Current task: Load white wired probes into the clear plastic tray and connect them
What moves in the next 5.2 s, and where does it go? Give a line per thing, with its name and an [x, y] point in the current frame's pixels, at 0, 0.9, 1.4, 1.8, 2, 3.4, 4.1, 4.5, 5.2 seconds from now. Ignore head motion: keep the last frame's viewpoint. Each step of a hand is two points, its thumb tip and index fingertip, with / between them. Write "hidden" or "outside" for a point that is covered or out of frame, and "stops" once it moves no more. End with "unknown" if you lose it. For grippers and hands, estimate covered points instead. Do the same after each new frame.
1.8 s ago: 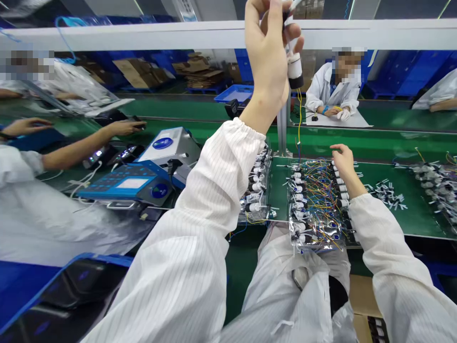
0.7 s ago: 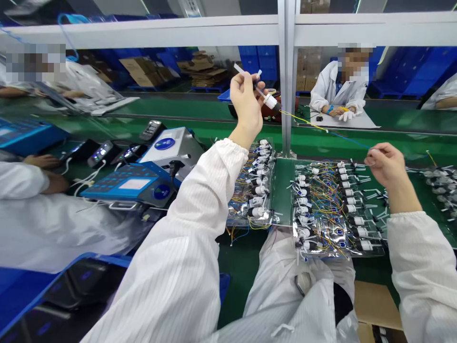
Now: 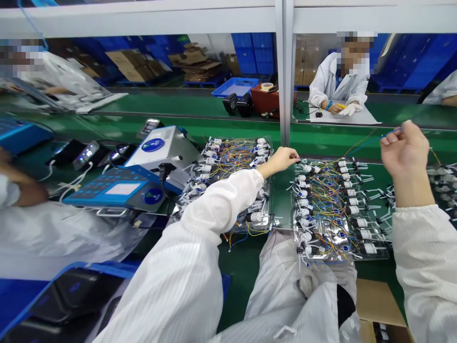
white wired probe: [304, 168] [302, 170] [303, 170] [303, 171] [303, 171] [304, 170] [302, 177] stops
left hand: [298, 159]/[298, 160] [301, 166]/[302, 167] [301, 166]/[302, 167] [302, 167]/[304, 167] [301, 167]/[303, 168] [302, 167]/[303, 167] [301, 169]/[302, 171] [300, 171]/[300, 172] [301, 175]/[302, 174]
right hand: [403, 123]/[406, 128] [303, 162]/[306, 160] [305, 163]/[307, 164] [306, 163]/[307, 164] [305, 164]/[306, 165] [305, 165]/[306, 166] [302, 167]/[305, 169] [301, 168]/[302, 170] [323, 151]/[322, 146]

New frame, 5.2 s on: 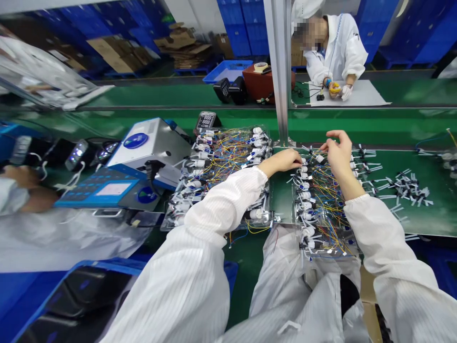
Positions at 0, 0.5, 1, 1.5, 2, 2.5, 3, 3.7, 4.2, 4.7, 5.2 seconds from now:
white wired probe: hidden [303, 150] [312, 148] [310, 147] [312, 106] [271, 49] [295, 138] [302, 152] [303, 158] stops
left hand: [302, 165]/[303, 165] [301, 150]/[300, 138] [309, 138]/[309, 139] [314, 132]/[314, 135] [313, 72]/[314, 76] outside [293, 119]/[292, 119] [303, 147]/[304, 147] [302, 148]/[305, 148] stops
right hand: [327, 139]/[325, 133] [310, 148]/[310, 149] [323, 152]/[322, 148] [320, 152]/[318, 152] [349, 127]/[347, 119] [325, 133]/[331, 135] [374, 123]/[381, 126] [305, 143]/[309, 144] [304, 149]/[306, 148] [309, 146]/[309, 147] [307, 149]/[307, 150]

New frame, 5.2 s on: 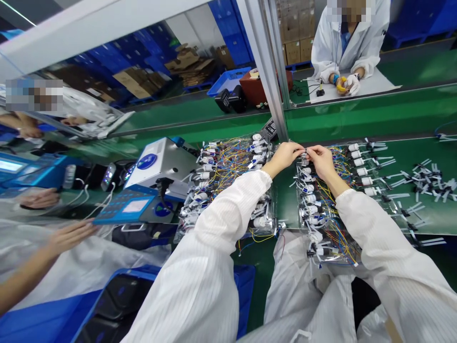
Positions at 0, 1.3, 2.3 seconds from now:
left hand: [304, 151]/[305, 152] [303, 155]/[306, 156] [320, 183]/[319, 172]

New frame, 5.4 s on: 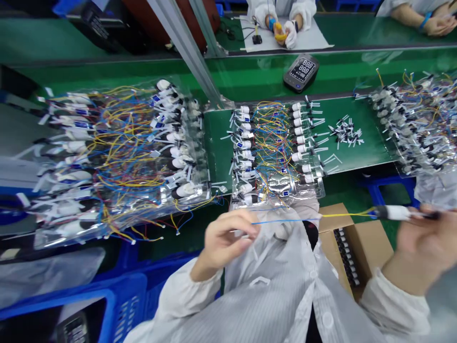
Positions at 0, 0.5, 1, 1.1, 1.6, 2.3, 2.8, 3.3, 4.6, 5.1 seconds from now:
white wired probe: [395, 212] [311, 190] stops
left hand: [251, 241]/[254, 232] [270, 211]/[273, 198] [312, 204]/[311, 199] [310, 204]/[311, 197] [308, 205]/[307, 197] [305, 208]/[308, 203] [305, 208]/[306, 204] [296, 202]/[299, 200] [292, 198]/[291, 195] [309, 205]/[307, 171]
right hand: [419, 196]/[426, 204] [335, 190]/[340, 185] [315, 197]/[314, 197] [312, 198]/[312, 199] [310, 202]/[311, 203] [309, 204]/[310, 205] [308, 204]/[310, 207] [317, 198]/[321, 193] unknown

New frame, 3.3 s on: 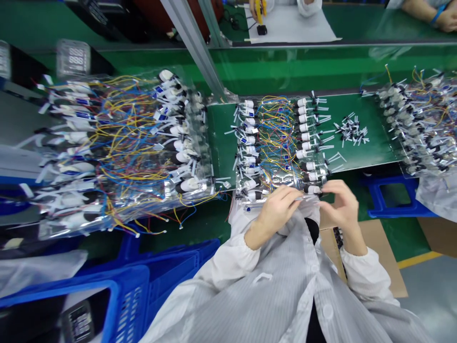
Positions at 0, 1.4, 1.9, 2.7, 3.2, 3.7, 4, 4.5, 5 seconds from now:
left hand: [301, 200]/[303, 198] [296, 195]/[296, 193] [315, 203]/[315, 169] [219, 200]/[222, 186] [290, 200]/[295, 185] [312, 182]/[314, 177] [313, 174]/[310, 170] [312, 177]/[308, 172] [312, 179]/[310, 174]

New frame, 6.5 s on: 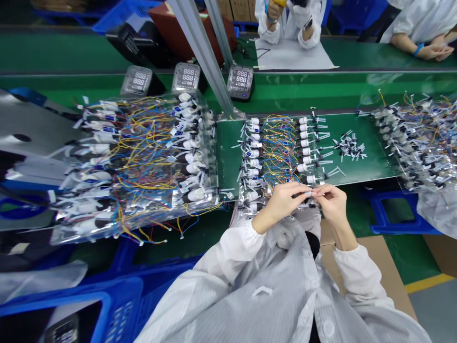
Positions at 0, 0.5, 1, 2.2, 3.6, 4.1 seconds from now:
white wired probe: [311, 179] [311, 179] [311, 179] outside [316, 182] [315, 179]
left hand: [310, 194]/[314, 192] [292, 192]/[307, 180] [290, 214]/[298, 201] [305, 165]/[306, 165] [213, 174]/[201, 158] [254, 156]/[249, 143]
right hand: [312, 193]/[317, 196] [317, 197]/[321, 196] [324, 191]/[327, 183] unknown

